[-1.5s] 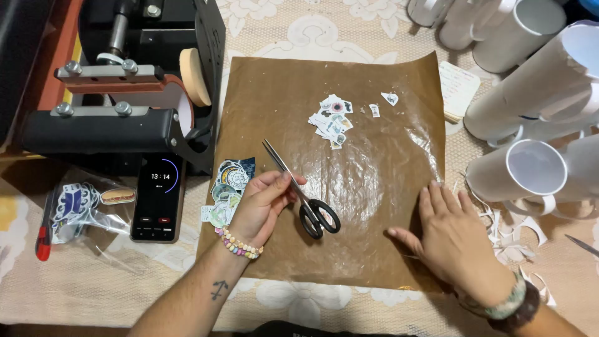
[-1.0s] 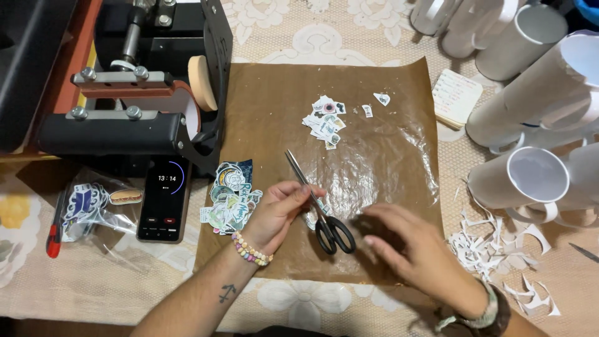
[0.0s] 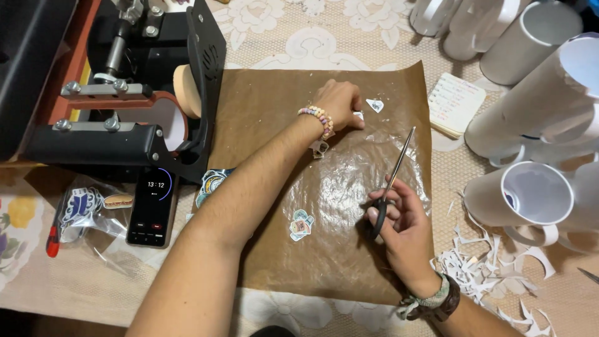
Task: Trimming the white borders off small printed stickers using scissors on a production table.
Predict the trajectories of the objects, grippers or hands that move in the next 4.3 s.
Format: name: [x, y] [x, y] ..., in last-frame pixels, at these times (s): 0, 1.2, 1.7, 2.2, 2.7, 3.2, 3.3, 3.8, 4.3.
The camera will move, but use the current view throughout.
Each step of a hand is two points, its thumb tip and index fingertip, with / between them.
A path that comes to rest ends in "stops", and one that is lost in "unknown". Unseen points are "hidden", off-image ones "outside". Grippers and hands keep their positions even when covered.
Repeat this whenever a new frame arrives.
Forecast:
black-handled scissors: [389, 187] [408, 167] [411, 165] [360, 216] [361, 213] [364, 217] [364, 218] [370, 232] [367, 237]
small rectangular sticker: [358, 115] [340, 185] [334, 191] [309, 205] [318, 201] [317, 203] [320, 204] [316, 218] [317, 223]
left hand: [364, 129]/[356, 112] [332, 152]/[345, 156] [351, 188]/[347, 191] [340, 199]/[345, 206] [344, 200]/[351, 201] [342, 200]/[344, 205] [343, 203]/[344, 201] [341, 217]/[344, 211] [340, 220]/[343, 214]
right hand: [371, 212]/[387, 181] [367, 183]/[393, 172] [367, 181]/[396, 167] [326, 237]/[345, 248] [329, 231]/[344, 243] [334, 239]/[349, 249] [337, 242]/[352, 251] [348, 264]/[359, 267] [343, 269]/[360, 271]

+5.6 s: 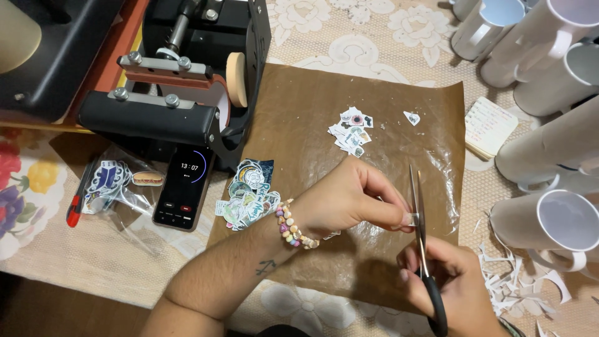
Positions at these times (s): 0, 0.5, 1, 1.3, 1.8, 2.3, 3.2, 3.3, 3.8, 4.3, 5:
black-handled scissors: [422, 242] [425, 243] [427, 218] [427, 218] [428, 219] [427, 224] [420, 226] stops
small rectangular sticker: [412, 220] [414, 220] [423, 194] [423, 197] [424, 200] [423, 201] [419, 197] [417, 197] [418, 203] stops
left hand: [408, 221]/[409, 220] [412, 221]/[411, 218] [412, 191]/[420, 189] [416, 193]/[427, 195] [416, 195]/[424, 192] [417, 193]/[419, 194] [412, 186]/[414, 185] [412, 187]/[416, 184] [415, 193]/[414, 189] stops
right hand: [399, 270]/[415, 278] [401, 270]/[418, 278] [392, 237]/[406, 249] [392, 237]/[407, 247] [395, 236]/[413, 248] [398, 245]/[414, 253] [394, 253]/[409, 260] stops

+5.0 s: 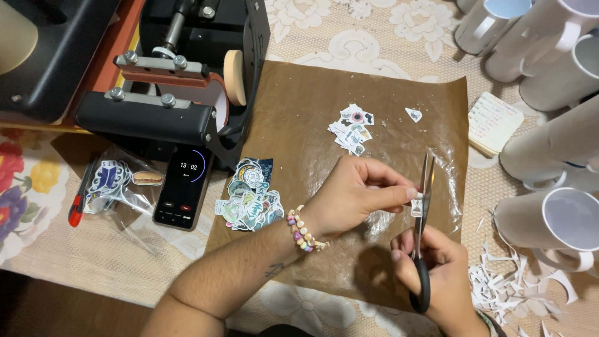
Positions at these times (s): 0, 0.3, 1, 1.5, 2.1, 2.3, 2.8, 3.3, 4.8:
black-handled scissors: [421, 225] [423, 224] [434, 213] [431, 219] [435, 222] [435, 224] [431, 225] [431, 226] [420, 207]
small rectangular sticker: [416, 205] [419, 211] [433, 196] [429, 202] [431, 204] [429, 204] [426, 203] [423, 202] [416, 187]
left hand: [415, 195]/[415, 192] [417, 200]/[416, 197] [426, 208]/[428, 206] [423, 210]/[421, 215] [420, 212]/[421, 208] [420, 208]/[421, 206] [418, 204]/[418, 200] [418, 199]/[415, 199] [414, 188]/[418, 192]
right hand: [393, 251]/[408, 259] [396, 247]/[411, 256] [404, 233]/[415, 241] [401, 237]/[415, 245] [407, 243]/[421, 252] [406, 246]/[421, 255] [403, 247]/[418, 256] [402, 249]/[418, 258] [389, 225]/[404, 232]

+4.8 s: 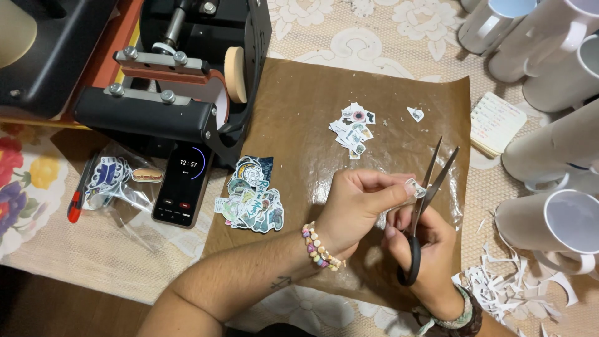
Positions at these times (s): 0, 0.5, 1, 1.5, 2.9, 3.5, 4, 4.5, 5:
black-handled scissors: [419, 208] [419, 208] [416, 211] [412, 215] [410, 213] [463, 237] [495, 230] [470, 225] [443, 251]
small rectangular sticker: [416, 188] [414, 186] [410, 185] [409, 190] [405, 195] [411, 198] [400, 219] [328, 220] hidden
left hand: [414, 189]/[417, 193] [413, 188]/[412, 194] [407, 184]/[407, 179] [409, 189]/[411, 183] [403, 191]/[405, 190] [408, 193]/[409, 191] [402, 214]/[397, 218] [327, 220]/[320, 221] [424, 243]/[441, 199]
right hand: [388, 226]/[403, 233] [389, 229]/[402, 235] [387, 234]/[401, 241] [386, 239]/[400, 246] [385, 237]/[400, 242] [432, 231]/[449, 240] [463, 235]/[479, 215] [442, 230]/[449, 220] [430, 272]/[418, 251]

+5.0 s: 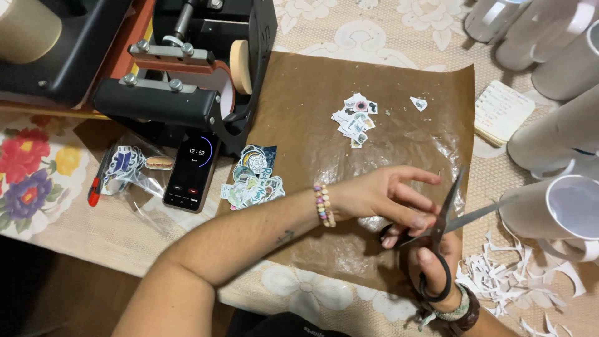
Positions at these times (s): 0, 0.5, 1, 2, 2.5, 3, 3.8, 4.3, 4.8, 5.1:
black-handled scissors: [438, 232] [429, 238] [430, 232] [431, 192] [439, 177] [463, 190] [411, 193] [409, 190] [405, 193] [405, 197]
small triangular sticker: [419, 104] [421, 106] [422, 107] [389, 176] [397, 169] [407, 160] [409, 166] [406, 165] [405, 169] [402, 169]
left hand: [419, 224]/[440, 184] [432, 101]/[436, 106] [416, 111]/[419, 97] [394, 161]/[390, 162] [392, 176]/[393, 171] [398, 161]/[399, 159] [404, 167]/[399, 184] [404, 163]/[392, 189] [404, 169]/[396, 186] [401, 172]/[395, 183]
right hand: [424, 252]/[414, 232] [402, 255]/[397, 243] [400, 244]/[399, 240] [388, 195]/[412, 200] [394, 186]/[416, 189] [414, 200]/[427, 197] [373, 207]/[388, 217] [372, 203]/[388, 214] [371, 207]/[387, 222] [371, 215]/[389, 227]

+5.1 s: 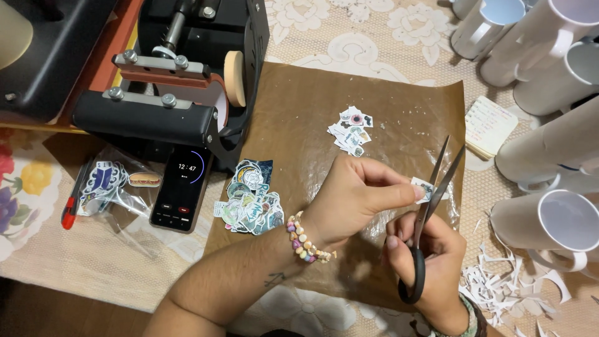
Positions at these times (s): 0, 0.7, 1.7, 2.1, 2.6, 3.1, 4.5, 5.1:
black-handled scissors: [422, 216] [424, 218] [429, 232] [432, 247] [435, 230] stops
small triangular sticker: [423, 190] [423, 197] [421, 211] [421, 225] [437, 202] [436, 205] [432, 210] [432, 212]
left hand: [424, 193]/[417, 205] [425, 200]/[418, 216] [418, 214]/[417, 210] [418, 226]/[417, 225] [430, 205]/[430, 200] [436, 205]/[430, 227] [430, 211]/[428, 208] [435, 215]/[436, 224]
right hand: [389, 235]/[406, 247] [391, 235]/[408, 246] [401, 257]/[417, 263] [409, 275]/[426, 284] [404, 252]/[417, 261] [400, 247]/[418, 257] [405, 252]/[422, 263] [404, 251]/[422, 262]

